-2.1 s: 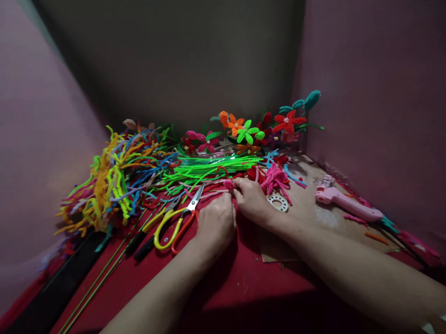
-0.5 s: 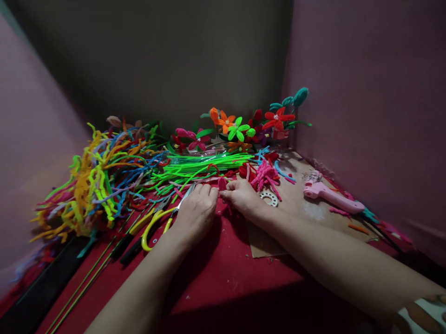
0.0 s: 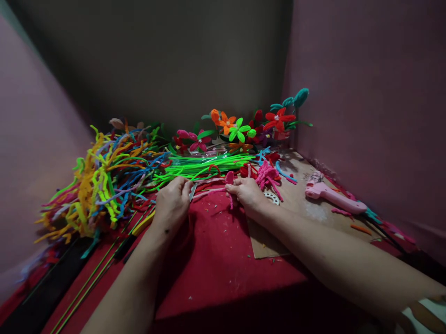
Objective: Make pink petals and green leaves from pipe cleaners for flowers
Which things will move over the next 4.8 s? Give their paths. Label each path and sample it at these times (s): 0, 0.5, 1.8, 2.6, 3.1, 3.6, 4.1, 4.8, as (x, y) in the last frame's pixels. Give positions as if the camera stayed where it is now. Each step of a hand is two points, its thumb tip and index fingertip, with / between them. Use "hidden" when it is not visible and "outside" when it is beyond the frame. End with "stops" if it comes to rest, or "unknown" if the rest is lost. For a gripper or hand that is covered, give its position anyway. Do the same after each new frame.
pink pipe cleaner petal: (229, 181) (228, 180) (213, 192) (210, 195) (214, 195) (221, 183) (220, 187) (228, 177)
left hand: (189, 183)/(192, 188) (230, 197)/(230, 203) (219, 201)/(219, 198) (218, 197)/(215, 201) (215, 191)/(215, 193) (221, 197)/(218, 203) (215, 193)/(209, 204) (220, 188)/(218, 194)
right hand: (224, 186)/(229, 193) (218, 185)/(224, 188) (213, 205)/(220, 209) (213, 209)/(217, 213) (213, 208)/(220, 211) (217, 190)/(225, 196) (215, 194)/(221, 201) (221, 181)/(226, 186)

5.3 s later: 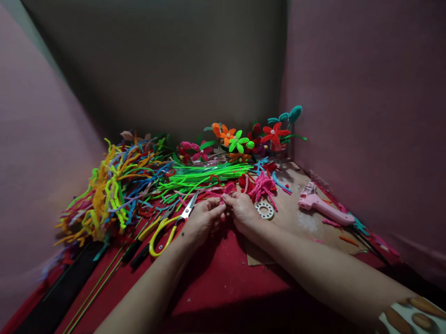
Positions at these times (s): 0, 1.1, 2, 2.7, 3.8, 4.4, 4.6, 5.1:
pink pipe cleaner petal: (229, 189) (219, 194) (212, 201) (215, 192) (220, 196) (218, 202) stops
left hand: (230, 204)/(227, 208) (214, 198)/(211, 203) (214, 204)/(212, 210) (212, 202)/(212, 204) (214, 200)/(212, 206) (220, 204)/(218, 208) (220, 207)/(217, 211) (216, 210)/(214, 211)
right hand: (220, 193)/(224, 201) (213, 201)/(215, 205) (211, 209)/(214, 216) (212, 201)/(220, 209) (222, 199)/(223, 207) (218, 207)/(221, 215) (219, 209)/(221, 216) (218, 211)/(220, 215)

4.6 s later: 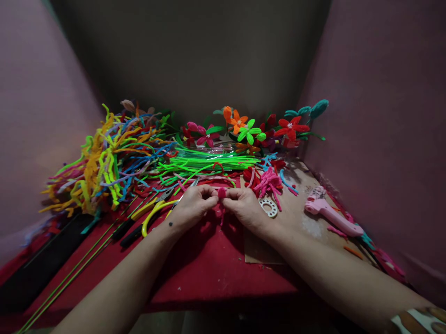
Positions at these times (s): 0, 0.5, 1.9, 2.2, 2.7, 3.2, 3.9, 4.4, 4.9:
pink pipe cleaner petal: (222, 194) (220, 194) (227, 187) (231, 185) (232, 183) (230, 187) (221, 194) (215, 195) (213, 194)
yellow and orange scissors: (157, 212) (157, 212) hidden (173, 209) (177, 225) (200, 222) (193, 225) (167, 214) (171, 213)
right hand: (221, 200)/(223, 208) (220, 201)/(221, 207) (223, 195)/(229, 199) (226, 192)/(232, 192) (230, 188)/(234, 190) (228, 196)/(232, 195) (218, 202)/(223, 199) (212, 204)/(214, 204) (214, 208)/(215, 211)

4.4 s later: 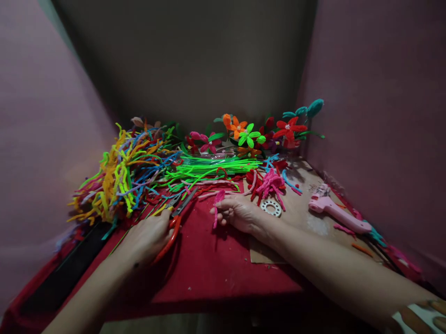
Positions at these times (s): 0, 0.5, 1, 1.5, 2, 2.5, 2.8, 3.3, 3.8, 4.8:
pink pipe cleaner petal: (219, 199) (216, 197) (225, 194) (229, 187) (239, 183) (240, 183) (239, 182) (238, 184) (244, 174) (272, 171)
left hand: (175, 225)/(172, 223) (219, 202)/(218, 203) (227, 195)/(229, 196) (220, 181)/(219, 186) (236, 204)/(234, 206) (233, 202)/(229, 211) (231, 199)/(232, 204) (229, 198)/(225, 198) (246, 177)/(241, 179) (273, 181)/(263, 184)
right hand: (217, 207)/(218, 207) (218, 210)/(219, 214) (224, 205)/(228, 209) (226, 196)/(230, 202) (231, 187)/(234, 191) (231, 188)/(234, 190) (232, 187)/(233, 188) (231, 186)/(232, 188) (217, 226)/(216, 230) (219, 236)/(218, 238)

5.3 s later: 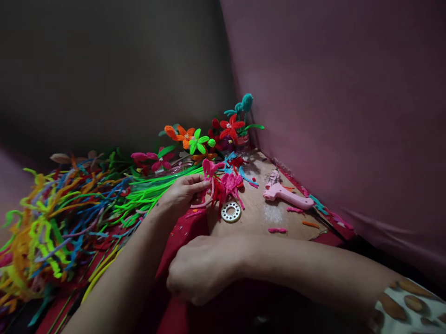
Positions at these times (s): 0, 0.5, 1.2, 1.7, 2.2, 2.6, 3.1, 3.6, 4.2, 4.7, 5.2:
pink pipe cleaner petal: (208, 170) (180, 181) (181, 186) (185, 187) (166, 187) (169, 187) (170, 188) (169, 187) (181, 189) (200, 197) (214, 204)
pink pipe cleaner petal: hidden hidden (213, 173) (196, 179) (179, 181) (181, 182) (182, 183) (181, 181) (191, 189) (208, 193) hidden
light pink pipe cleaner: (209, 199) (209, 199) (209, 199) (209, 199) (209, 199) (209, 199) (209, 199) (209, 199) (209, 199) (200, 183) (201, 188)
left hand: (214, 185)/(209, 187) (200, 194)/(198, 191) (202, 194)/(202, 195) (204, 201)/(202, 202) (190, 197)/(186, 200) (191, 197)/(186, 201) (192, 198)/(188, 199) (191, 198)/(186, 200) (190, 208)/(192, 211) (200, 210)/(204, 213) (195, 211)/(196, 211)
right hand: (190, 286)/(193, 292) (221, 188)/(225, 186) (216, 187)/(220, 190) (199, 194)/(204, 191) (221, 186)/(225, 186) (233, 187)/(226, 188) (231, 193)/(224, 196) (232, 175)/(226, 178) (228, 172)/(217, 171) (209, 178)/(198, 180) (187, 209)/(175, 209)

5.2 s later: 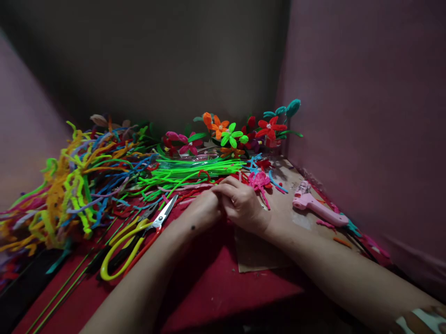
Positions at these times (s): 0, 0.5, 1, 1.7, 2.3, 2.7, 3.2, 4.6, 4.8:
pink pipe cleaner petal: (241, 198) (252, 207) (252, 207) (252, 207) (252, 207) (252, 207) (252, 207) (252, 205) (249, 197)
light pink pipe cleaner: (239, 178) (219, 177) (189, 177) (180, 174) hidden hidden hidden hidden hidden
left hand: (222, 200)/(223, 200) (197, 190)/(200, 188) (174, 185)/(176, 184) (181, 185)/(177, 177) (177, 170)/(176, 172) (183, 181)/(182, 181) (204, 177)/(207, 163) (248, 208)/(239, 203) (245, 202)/(239, 203)
right hand: (223, 195)/(210, 192) (225, 208)/(220, 211) (219, 207)/(215, 211) (214, 228)/(212, 231) (216, 230)/(213, 230) (216, 231)/(212, 230) (216, 230)/(212, 229) (210, 253)/(207, 253) (211, 253)/(209, 252)

